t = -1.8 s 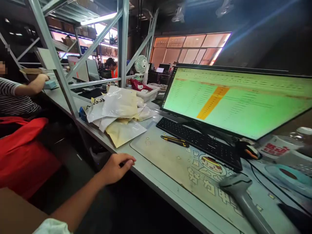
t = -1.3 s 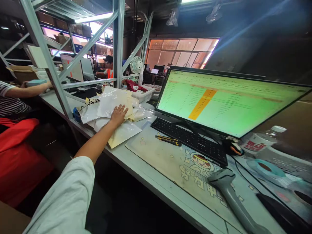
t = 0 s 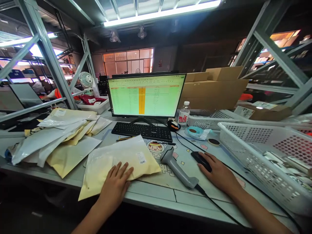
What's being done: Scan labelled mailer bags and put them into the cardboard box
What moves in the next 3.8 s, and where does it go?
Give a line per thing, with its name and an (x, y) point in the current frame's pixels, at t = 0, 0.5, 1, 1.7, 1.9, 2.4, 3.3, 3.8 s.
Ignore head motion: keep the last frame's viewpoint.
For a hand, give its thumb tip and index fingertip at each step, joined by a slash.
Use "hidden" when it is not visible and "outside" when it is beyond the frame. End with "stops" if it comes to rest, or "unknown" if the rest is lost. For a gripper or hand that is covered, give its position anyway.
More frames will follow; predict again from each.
yellow and white mailer bag with barcode label: (119, 162) (119, 162) (119, 162) (121, 156) (120, 163) (120, 164) (116, 164) (116, 166)
grey handheld barcode scanner: (176, 168) (176, 168) (176, 168) (176, 168) (176, 168) (176, 168) (171, 160) (172, 171)
left hand: (126, 179)/(133, 168) outside (147, 222)/(143, 231) (144, 192)/(142, 192) (143, 192)/(143, 192) (142, 194)/(143, 194) (141, 197)/(143, 195) (141, 197)/(143, 196)
right hand: (199, 162)/(198, 152) (194, 163)/(196, 154) (192, 163)/(195, 154) (193, 162)/(196, 154) (196, 162)/(196, 154) (197, 162)/(196, 154) (171, 167)/(174, 156) (170, 185)/(175, 180)

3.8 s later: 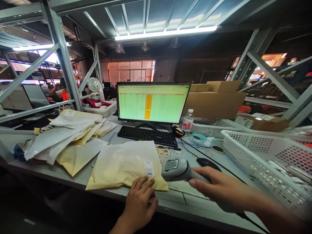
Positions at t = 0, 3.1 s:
yellow and white mailer bag with barcode label: (76, 118) (70, 126)
grey handheld barcode scanner: (184, 172) (179, 164)
left hand: (153, 198)/(155, 197) (53, 139)/(54, 132)
right hand: (187, 183)/(188, 181) (175, 167)/(180, 161)

